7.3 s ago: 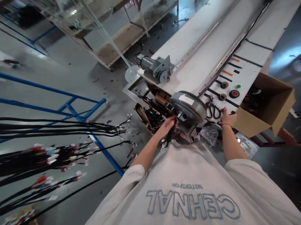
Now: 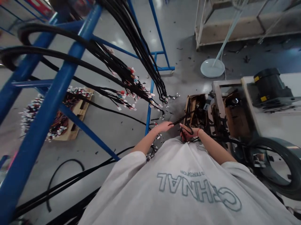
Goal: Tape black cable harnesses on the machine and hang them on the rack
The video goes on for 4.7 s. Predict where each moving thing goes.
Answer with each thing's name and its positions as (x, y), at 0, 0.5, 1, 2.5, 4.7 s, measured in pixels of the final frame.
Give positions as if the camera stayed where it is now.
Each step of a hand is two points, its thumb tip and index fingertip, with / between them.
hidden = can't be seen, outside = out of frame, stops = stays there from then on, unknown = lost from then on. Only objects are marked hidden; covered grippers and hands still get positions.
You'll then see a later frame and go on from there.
black cable harness with connectors: (182, 128) (185, 126) (212, 138) outside (261, 197)
left hand: (173, 126)/(172, 128) (167, 124)/(166, 125) (211, 117)/(209, 114) outside (274, 182)/(251, 178)
right hand: (181, 123)/(181, 136) (180, 123)/(184, 131) (215, 152)/(207, 151) outside outside

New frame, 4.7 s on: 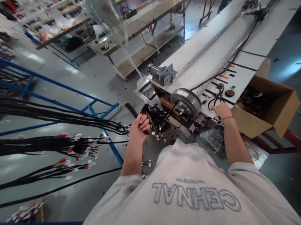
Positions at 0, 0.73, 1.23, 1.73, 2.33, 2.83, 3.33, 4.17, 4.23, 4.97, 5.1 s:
black cable harness with connectors: (153, 125) (160, 120) (162, 118) (168, 122) (176, 129) (180, 124) (181, 121) (181, 120) (181, 119) (186, 121) (187, 119)
right hand: (210, 105)/(216, 104) (189, 124)/(181, 127) (168, 113)/(168, 114) (171, 114)/(169, 115) (176, 124)/(175, 126) (174, 121)/(176, 120) (175, 121)/(178, 125) (182, 119)/(180, 122) (183, 120)/(180, 124) (182, 125)/(184, 128) (183, 124)/(183, 129)

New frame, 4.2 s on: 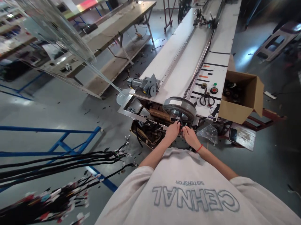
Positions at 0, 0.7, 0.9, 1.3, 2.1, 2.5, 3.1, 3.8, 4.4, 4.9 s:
black cable harness with connectors: (181, 127) (186, 127) (186, 125) (189, 129) (185, 129) (173, 130) (171, 120) stops
left hand: (179, 123)/(179, 127) (185, 120)/(187, 124) (184, 117)/(187, 120) (188, 121)/(190, 125) (180, 118)/(183, 122) (173, 122)/(175, 124) unknown
right hand: (183, 127)/(181, 132) (184, 133)/(186, 134) (184, 131)/(185, 136) (187, 136)/(188, 142) (186, 136)/(186, 138) (179, 138)/(179, 141) (176, 118)/(174, 117) (174, 114)/(174, 113) stops

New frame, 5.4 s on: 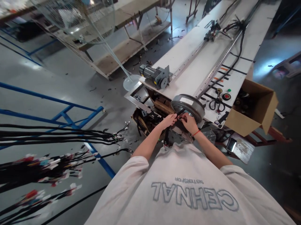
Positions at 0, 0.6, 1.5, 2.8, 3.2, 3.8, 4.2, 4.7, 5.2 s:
black cable harness with connectors: (178, 118) (178, 122) (175, 126) (180, 120) (180, 119) (179, 119) (177, 119) (178, 120) (179, 117)
left hand: (178, 113)/(178, 118) (182, 121)/(178, 124) (176, 136)/(173, 139) (181, 121)/(180, 125) (179, 122)/(178, 128) (178, 121)/(177, 126) (177, 122)/(176, 124) (179, 125)/(178, 124) (180, 117)/(179, 125)
right hand: (182, 120)/(182, 119) (176, 119)/(177, 120) (225, 93)/(225, 93) (217, 109)/(230, 110) (222, 108)/(230, 110) (218, 109)/(229, 111) (202, 105)/(199, 111) (186, 101)/(187, 103) (185, 101)/(184, 101)

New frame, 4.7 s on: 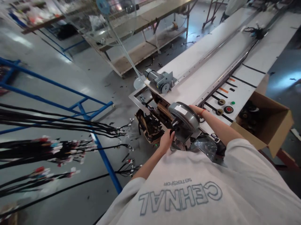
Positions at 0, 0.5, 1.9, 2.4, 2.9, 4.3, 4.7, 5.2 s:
black cable harness with connectors: (173, 127) (174, 125) (169, 136) (172, 131) (167, 136) (173, 123) (175, 126) (167, 118)
black-handled scissors: (204, 116) (204, 116) (204, 116) (204, 116) (204, 116) hidden (196, 115) (197, 120)
left hand: (174, 132)/(173, 131) (175, 125)/(174, 132) (166, 142)/(167, 146) (169, 134)/(170, 139) (172, 143)/(169, 145) (177, 123)/(175, 126) (176, 128)/(174, 127) (168, 120)/(167, 118)
right hand: (183, 110)/(184, 112) (183, 109)/(183, 109) (219, 122)/(228, 125) (218, 122)/(228, 125) (218, 121)/(229, 125) (174, 97)/(178, 104) (199, 123)/(202, 119) (201, 125)/(205, 122)

